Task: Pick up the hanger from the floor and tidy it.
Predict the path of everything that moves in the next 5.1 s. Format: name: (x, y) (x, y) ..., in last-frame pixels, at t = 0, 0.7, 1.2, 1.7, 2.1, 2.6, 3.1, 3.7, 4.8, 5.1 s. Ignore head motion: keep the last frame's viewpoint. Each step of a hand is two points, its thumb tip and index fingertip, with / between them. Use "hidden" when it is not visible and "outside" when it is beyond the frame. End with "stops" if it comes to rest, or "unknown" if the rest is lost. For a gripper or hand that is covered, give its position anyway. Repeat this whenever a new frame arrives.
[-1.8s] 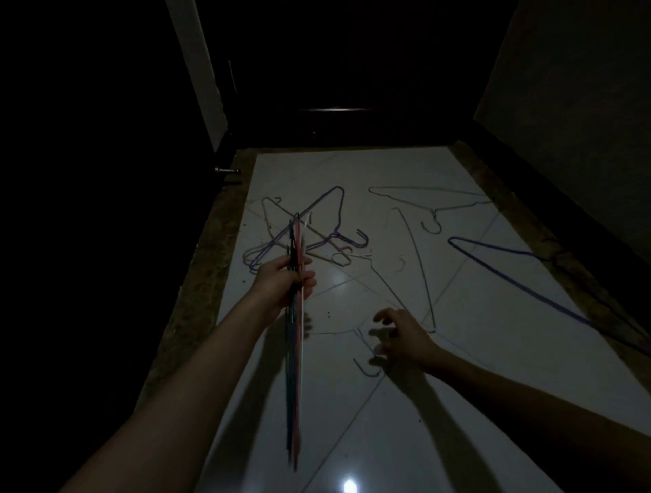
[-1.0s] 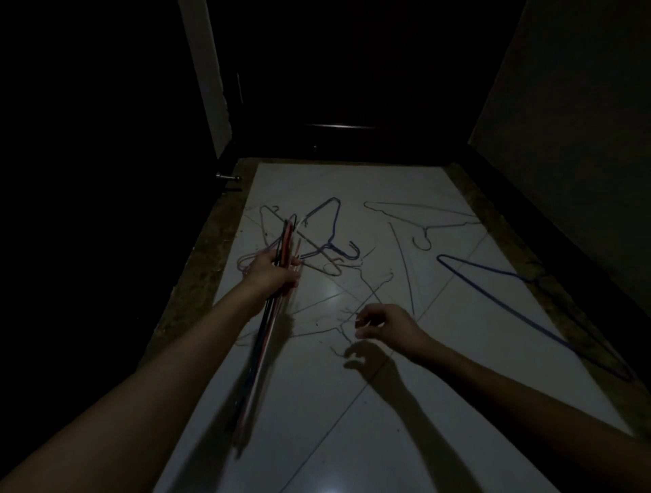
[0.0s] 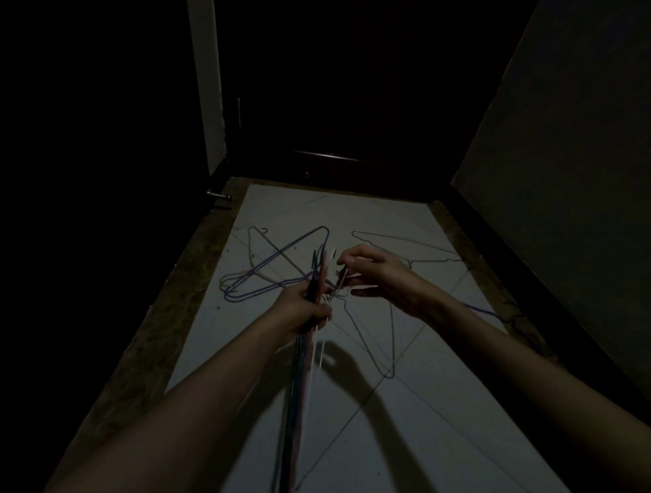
bundle of colored hangers: (305, 346) (344, 324) (413, 311) (469, 323) (461, 327) (461, 300) (416, 253) (354, 243) (301, 290) (290, 291)
thin pale hanger: (321, 341) (357, 329) hidden hidden hidden hidden hidden hidden hidden hidden
purple hanger: (493, 317) (493, 317) (493, 317) (500, 332) (492, 338) (489, 270) (432, 240) (371, 231) (312, 299) (300, 300)
left hand: (330, 312)/(329, 291) (352, 286)/(341, 267) (425, 282)/(419, 265) (480, 298)/(476, 281) (472, 304)/(464, 285) (466, 275)/(465, 257) (411, 230)/(418, 209) (354, 198)/(345, 177) (304, 262)/(297, 240) (296, 264)/(289, 244)
right hand: (343, 260)/(338, 264) (384, 265)/(385, 261) (524, 346)/(531, 334) (531, 352)/(537, 342) (535, 356)/(532, 348) (509, 283)/(504, 274) (447, 240)/(445, 229) (370, 228)/(366, 218) (353, 305)/(354, 296) (347, 299)/(345, 288)

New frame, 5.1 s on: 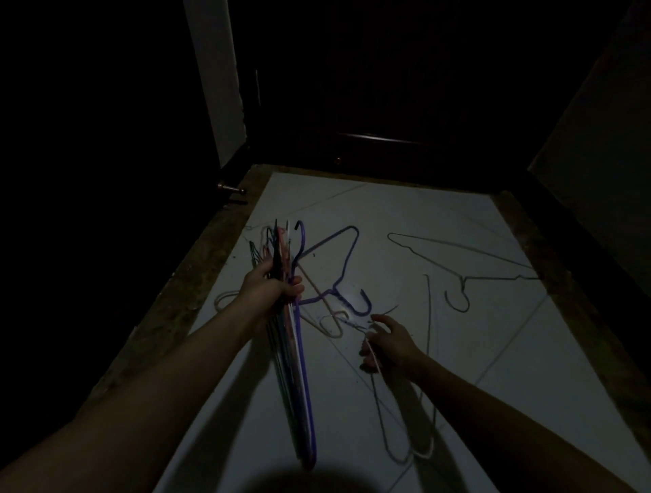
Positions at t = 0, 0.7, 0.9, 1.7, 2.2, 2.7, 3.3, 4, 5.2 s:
bundle of colored hangers: (288, 330) (290, 337) (294, 339) (304, 343) (301, 348) (304, 347) (300, 344) (287, 333) (335, 326)
white hanger: (404, 361) (399, 381) (386, 388) (424, 390) (431, 399) (397, 393) (400, 387) (401, 386) (366, 321)
left hand: (296, 295)/(291, 263) (305, 303)/(299, 271) (311, 303)/(304, 275) (331, 304)/(329, 282) (330, 303)/(327, 284) (334, 305)/(334, 287) (329, 298)/(329, 286) (313, 282)/(313, 272) (324, 265)/(330, 242)
right hand: (369, 336)/(369, 319) (364, 346)/(359, 347) (364, 344)/(364, 344) (409, 344)/(403, 343) (405, 353)/(417, 346) (380, 345)/(402, 353) (397, 334)/(410, 353) (419, 339)/(417, 351) (351, 266)/(345, 250)

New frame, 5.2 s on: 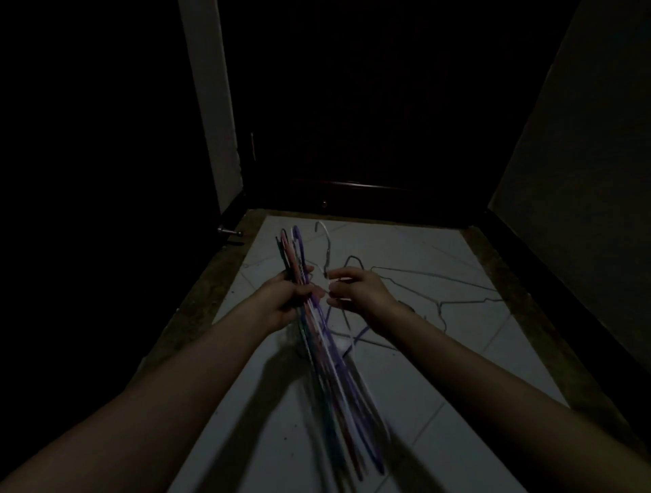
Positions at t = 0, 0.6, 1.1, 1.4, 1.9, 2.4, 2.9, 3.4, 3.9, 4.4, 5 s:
bundle of colored hangers: (320, 341) (293, 338) (279, 343) (275, 344) (287, 340) (297, 319) (293, 329) (280, 337) (286, 344) (314, 330) (343, 331)
purple hanger: (356, 330) (356, 330) (342, 301) (344, 303) (348, 290) (304, 294) (307, 311) hidden hidden hidden hidden
tan plastic hanger: (335, 308) (335, 308) (335, 308) (335, 308) (335, 308) (335, 308) (335, 308) (335, 308) (341, 316) (333, 282) (361, 310)
left hand: (311, 291)/(315, 272) (292, 293)/(288, 280) (279, 299)/(276, 288) (278, 305)/(280, 296) (287, 298)/(284, 286) (288, 278)/(274, 263) (280, 283)/(268, 272) (274, 294)/(269, 283) (279, 299)/(276, 288) (310, 288)/(302, 280) (341, 284)/(329, 265)
right hand: (331, 290)/(327, 278) (337, 322)/(337, 319) (332, 354)/(347, 358) (353, 359)/(358, 348) (370, 330)/(366, 319) (355, 336)/(343, 324) (348, 342)/(338, 334) (354, 354)/(360, 334) (356, 356)/(352, 353) (348, 300)/(347, 297) (359, 317)/(355, 314)

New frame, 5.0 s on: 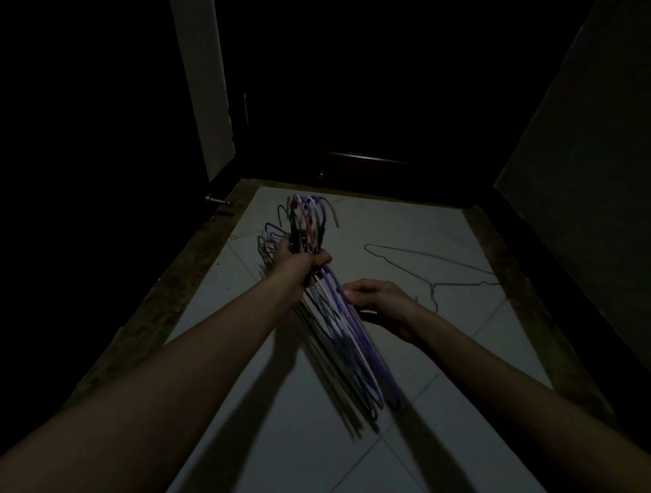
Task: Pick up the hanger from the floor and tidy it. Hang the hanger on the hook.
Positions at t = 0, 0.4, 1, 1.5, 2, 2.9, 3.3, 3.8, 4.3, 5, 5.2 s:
bundle of colored hangers: (325, 310) (338, 312) (329, 312) (333, 324) (323, 330) (302, 318) (290, 288) (283, 239) outside hidden hidden
thin metal wire hanger: (432, 269) (432, 269) (432, 277) (418, 287) (356, 304) (320, 301) hidden hidden hidden hidden hidden
left hand: (325, 260)/(314, 239) (336, 267)/(332, 253) (325, 276)/(323, 261) (330, 284)/(330, 271) (318, 291)/(323, 270) (299, 279)/(300, 271) (290, 265)/(285, 243) (286, 220)/(286, 190) outside unknown
right hand: (343, 296)/(339, 293) (414, 329)/(421, 319) (413, 329)/(421, 324) (402, 291)/(406, 295) (363, 254)/(358, 254) (307, 220)/(296, 224) (310, 288)/(326, 265) (321, 260)/(319, 225) outside unknown

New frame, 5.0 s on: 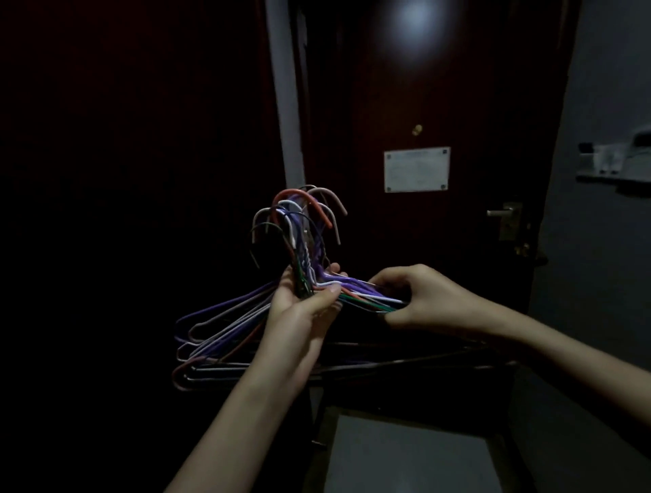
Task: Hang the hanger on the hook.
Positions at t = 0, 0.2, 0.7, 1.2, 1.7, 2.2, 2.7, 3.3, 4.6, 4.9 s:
bundle of colored hangers: (315, 320) (243, 386) hidden hidden hidden hidden hidden hidden hidden hidden
left hand: (339, 289)/(324, 255) (287, 336)/(261, 282) unknown
right hand: (383, 319)/(358, 293) (342, 377)/(312, 341) unknown

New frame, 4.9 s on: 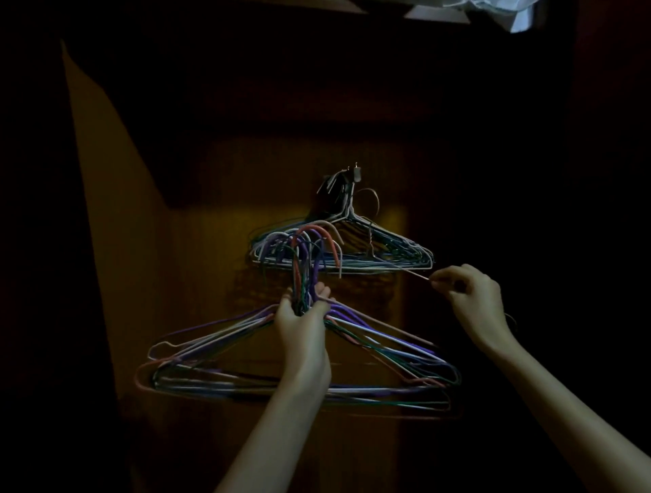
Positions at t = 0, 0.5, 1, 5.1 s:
bundle of colored hangers: (303, 346) (308, 295) (300, 291) hidden
thin metal wire hanger: (373, 280) (365, 237) (356, 245) (347, 244)
left hand: (330, 301)/(296, 284) (327, 259)/(297, 244) (318, 256)/(287, 240) unknown
right hand: (440, 283)/(430, 276) (416, 229)/(407, 227) (396, 235)/(392, 234) unknown

